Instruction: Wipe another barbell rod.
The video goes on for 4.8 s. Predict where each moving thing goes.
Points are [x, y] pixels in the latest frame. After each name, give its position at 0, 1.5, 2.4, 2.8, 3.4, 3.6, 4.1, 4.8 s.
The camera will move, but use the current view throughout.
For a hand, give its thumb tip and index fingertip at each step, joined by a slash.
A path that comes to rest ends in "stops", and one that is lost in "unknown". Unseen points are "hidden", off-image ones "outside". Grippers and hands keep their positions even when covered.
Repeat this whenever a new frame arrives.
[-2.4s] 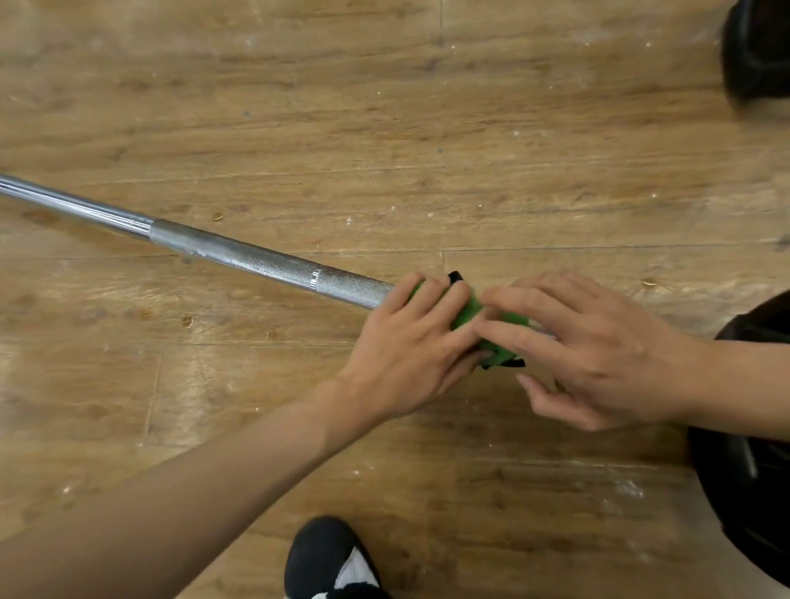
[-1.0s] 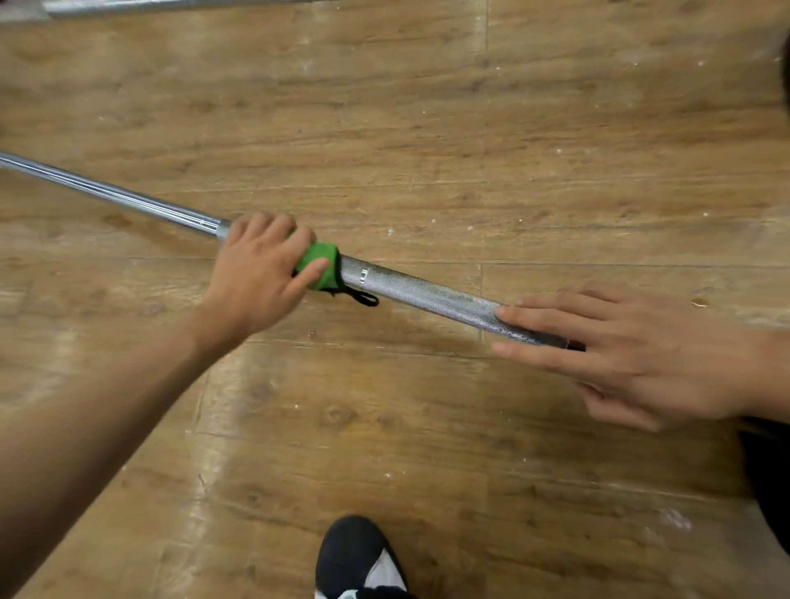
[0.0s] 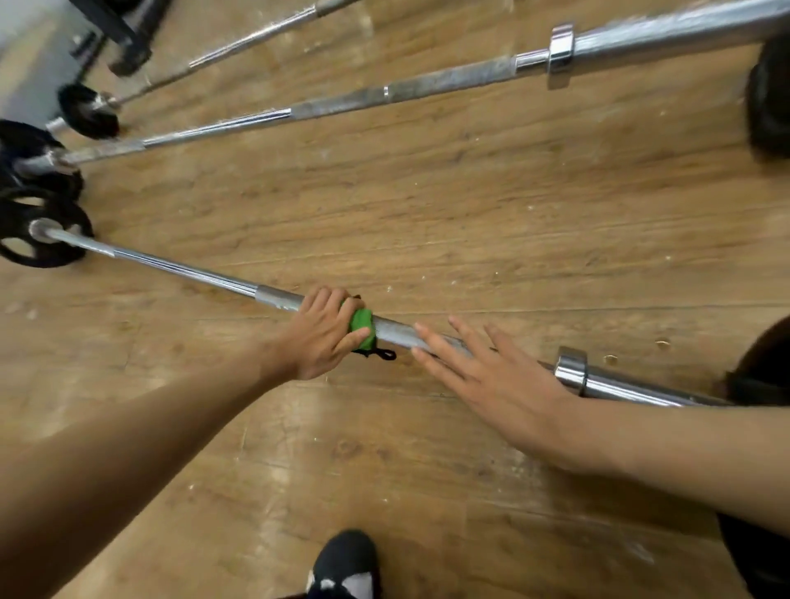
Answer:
green cleaning cloth with black trim: [357, 327] [342, 319] [366, 328] [350, 321] [321, 309] [325, 309] [310, 305] [318, 309]
left hand: [367, 318]/[348, 309] [335, 328]/[362, 297] [359, 333]/[359, 310] [354, 328]/[346, 304] [322, 320]/[328, 291] [352, 342]/[349, 296] [315, 335]/[325, 292] [324, 307]/[307, 298]
right hand: [469, 383]/[414, 341] [406, 342]/[379, 309] unknown

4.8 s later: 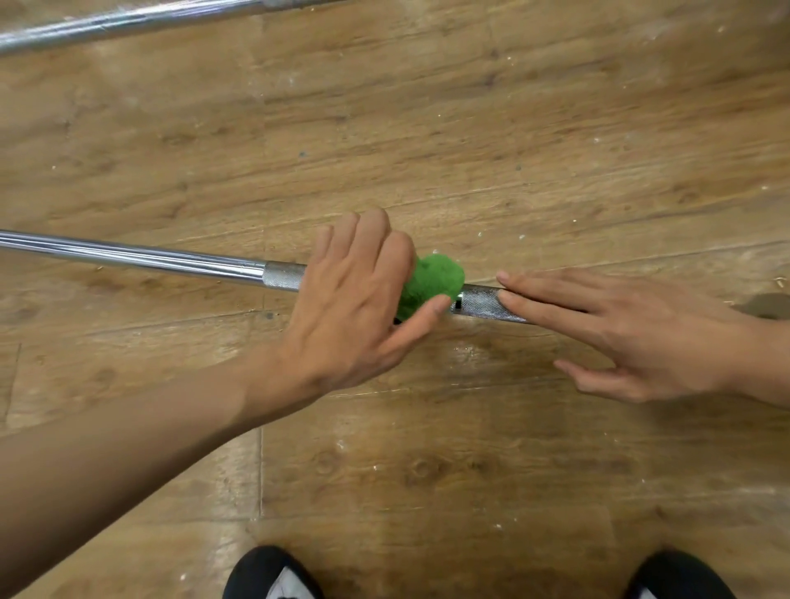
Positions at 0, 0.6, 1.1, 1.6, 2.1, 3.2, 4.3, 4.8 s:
green cleaning cloth with black trim: [422, 284] [431, 294] [430, 281] [422, 273] [413, 272] [455, 306] [384, 391] hidden
left hand: [443, 279]/[393, 269] [434, 280]/[412, 274] [451, 277]/[415, 274] [442, 272]/[407, 285] [454, 300]/[425, 265] [468, 302]/[440, 287] [410, 391]/[373, 364] unknown
right hand: [554, 361]/[503, 287] [553, 355]/[501, 285] [552, 360]/[498, 286] [541, 356]/[485, 285] [528, 349]/[474, 278] [555, 352]/[515, 308] [538, 434]/[478, 407] unknown

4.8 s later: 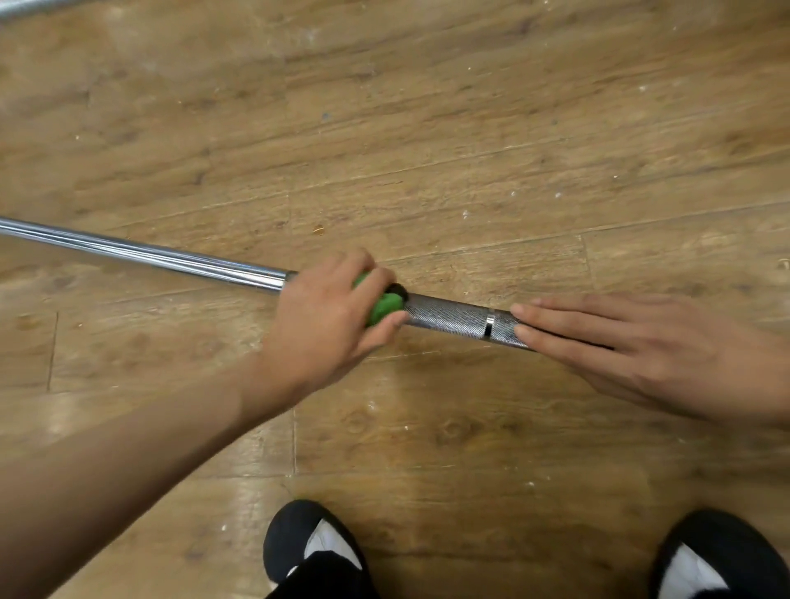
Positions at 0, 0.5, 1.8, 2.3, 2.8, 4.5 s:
green cleaning cloth with black trim: hidden hidden [489, 322] [326, 289] [376, 300] [318, 277]

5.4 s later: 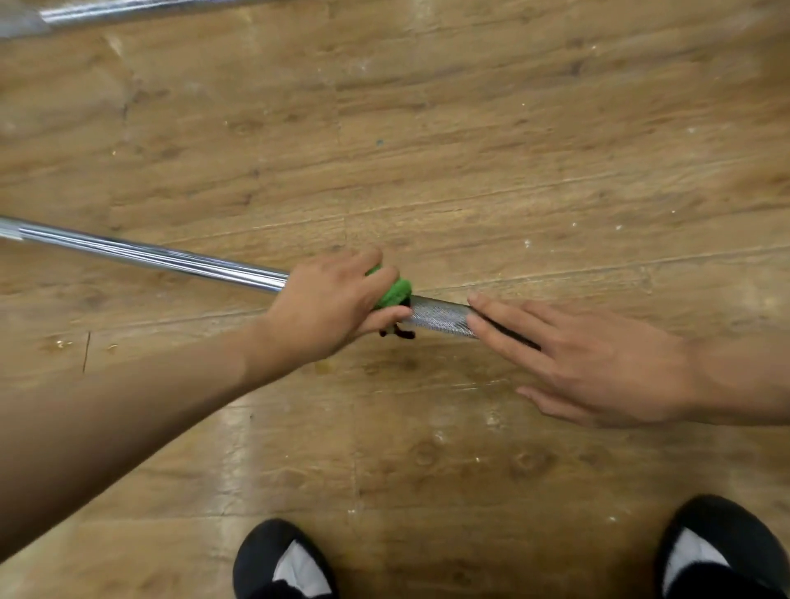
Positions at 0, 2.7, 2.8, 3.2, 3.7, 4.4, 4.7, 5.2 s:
green cleaning cloth with black trim: [389, 294] [414, 310] [327, 289] [456, 321] [454, 321] [348, 298] [246, 273] [253, 285]
left hand: [410, 300]/[373, 286] [415, 308]/[392, 290] [332, 268]/[308, 272] [455, 324]/[438, 292] [452, 332]/[443, 295] [334, 313]/[336, 278] [245, 267]/[237, 265] [258, 271]/[245, 271]
right hand: [512, 385]/[472, 310] [496, 405]/[453, 340] [521, 364]/[486, 301] [519, 366]/[485, 311] [475, 338]/[444, 283] [436, 348]/[392, 296] [438, 342]/[394, 292] [435, 352]/[391, 299]

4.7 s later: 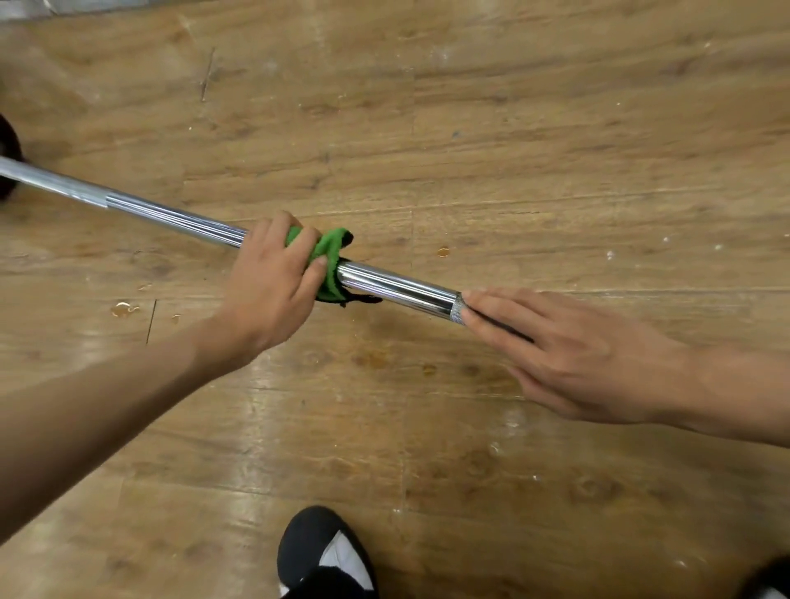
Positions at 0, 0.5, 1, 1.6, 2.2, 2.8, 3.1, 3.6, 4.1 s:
green cleaning cloth with black trim: [317, 259] [324, 273] [424, 302] [412, 269] [336, 221] [317, 194] [391, 201] [348, 185] [333, 172]
left hand: [319, 254]/[308, 250] [333, 259]/[316, 258] [428, 303]/[415, 280] [416, 278]/[406, 250] [341, 218]/[327, 207] [330, 196]/[316, 177] [389, 204]/[375, 185] [345, 188]/[341, 167] [330, 174]/[327, 162]
right hand: [512, 352]/[472, 295] [510, 363]/[469, 302] [512, 361]/[474, 302] [525, 320]/[478, 271] [491, 277]/[444, 235] [505, 257]/[463, 204] [484, 283]/[447, 194] [470, 230]/[428, 185] [461, 231]/[416, 176]

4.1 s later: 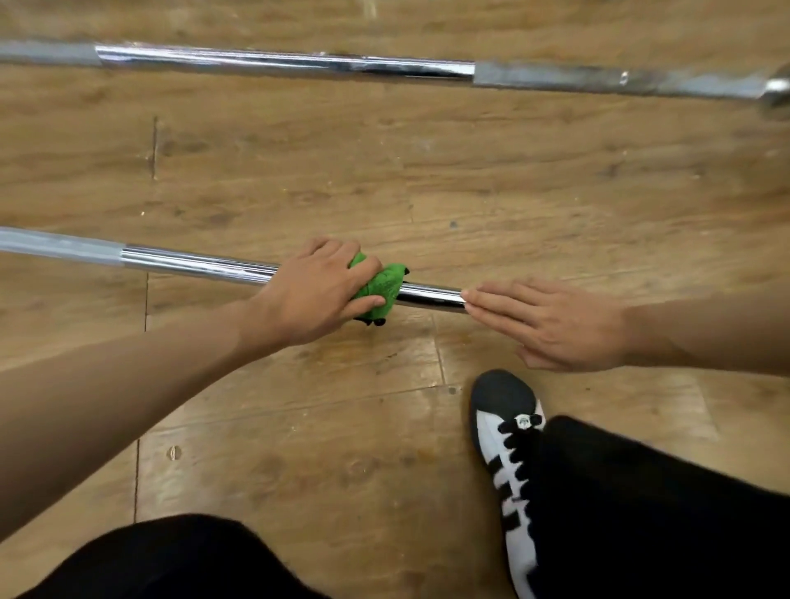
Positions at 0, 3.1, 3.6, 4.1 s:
green cleaning cloth with black trim: [375, 285] [368, 299] [311, 294] [241, 284]
left hand: [380, 292]/[361, 271] [375, 293]/[351, 290] [323, 278]/[292, 282] [240, 264]/[217, 272]

